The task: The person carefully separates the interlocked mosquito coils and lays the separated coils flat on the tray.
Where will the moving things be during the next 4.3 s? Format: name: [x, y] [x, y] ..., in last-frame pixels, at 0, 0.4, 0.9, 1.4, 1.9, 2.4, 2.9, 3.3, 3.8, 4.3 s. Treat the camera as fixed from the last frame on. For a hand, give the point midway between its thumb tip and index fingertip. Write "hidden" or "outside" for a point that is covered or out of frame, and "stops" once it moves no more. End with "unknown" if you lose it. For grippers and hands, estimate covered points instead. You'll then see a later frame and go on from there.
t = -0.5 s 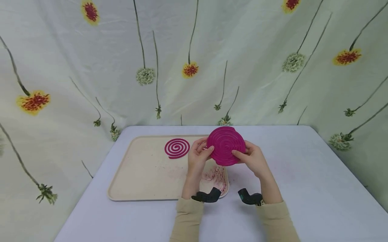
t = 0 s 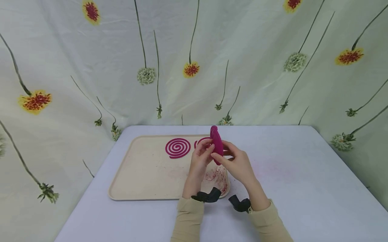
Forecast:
magenta spiral mosquito coil: [216, 144] [215, 146] [217, 148] [217, 147] [219, 145] [219, 146] [218, 147] [220, 150] stops
magenta spiral mosquito coil: [217, 144] [216, 146] [218, 148] [218, 147] [220, 145] [220, 146] [218, 147] [220, 150] [223, 150] [224, 151]
left hand: [205, 142] [205, 143] [207, 145] [208, 145] [208, 145] [209, 146] [208, 146] [210, 147] stops
right hand: [209, 147] [210, 147] [212, 147] [212, 147] [214, 146] [214, 147] [212, 146] [214, 147] stops

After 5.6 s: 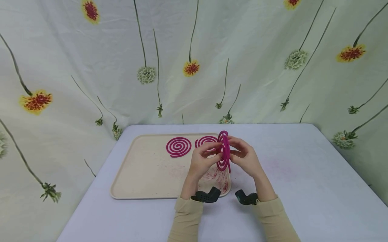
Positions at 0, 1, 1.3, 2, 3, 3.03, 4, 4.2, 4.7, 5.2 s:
magenta spiral mosquito coil: [222, 151] [221, 158] [213, 159] [208, 156] [212, 152] [212, 155] [214, 140] [213, 155] [213, 154] [217, 138]
magenta spiral mosquito coil: [226, 151] [230, 158] [231, 157] [236, 156] [234, 154] [235, 156] [235, 134] [229, 142] [232, 149] [240, 133]
left hand: [214, 148] [207, 148] [197, 147] [197, 146] [200, 149] [201, 151] [203, 144] [200, 147] [201, 146] [200, 139]
right hand: [219, 148] [221, 148] [223, 148] [227, 146] [232, 150] [232, 151] [235, 134] [230, 142] [227, 149] [232, 135]

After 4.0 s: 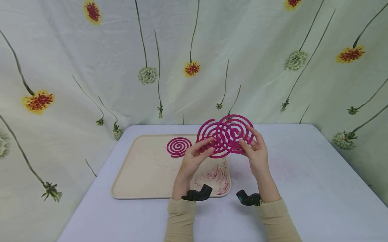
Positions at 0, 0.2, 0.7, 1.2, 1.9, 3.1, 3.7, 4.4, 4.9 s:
magenta spiral mosquito coil: [215, 140] [213, 155] [214, 154] [217, 138] [218, 158] [212, 162] [209, 136] [209, 139] [207, 159]
magenta spiral mosquito coil: [235, 134] [229, 142] [233, 149] [240, 133] [238, 145] [236, 154] [233, 137] [233, 141] [232, 160]
left hand: [204, 144] [201, 147] [201, 146] [200, 139] [204, 150] [200, 153] [194, 136] [194, 139] [195, 154]
right hand: [235, 134] [230, 142] [227, 149] [233, 136] [232, 146] [231, 151] [229, 138] [230, 140] [225, 151]

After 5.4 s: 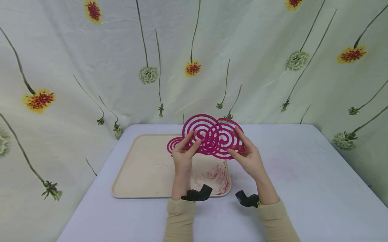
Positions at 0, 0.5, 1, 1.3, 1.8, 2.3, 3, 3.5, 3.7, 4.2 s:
magenta spiral mosquito coil: [201, 134] [208, 153] [212, 146] [210, 139] [207, 138] [198, 141] [190, 149] [181, 160] [178, 165] [176, 171]
magenta spiral mosquito coil: [226, 139] [230, 147] [232, 147] [231, 143] [224, 148] [217, 143] [214, 140] [212, 150] [210, 157] [207, 169]
left hand: [188, 135] [194, 148] [196, 143] [196, 138] [193, 137] [184, 139] [177, 145] [168, 154] [166, 159] [165, 165]
right hand: [224, 139] [225, 141] [230, 141] [232, 139] [229, 143] [225, 144] [222, 142] [220, 148] [216, 153] [212, 162]

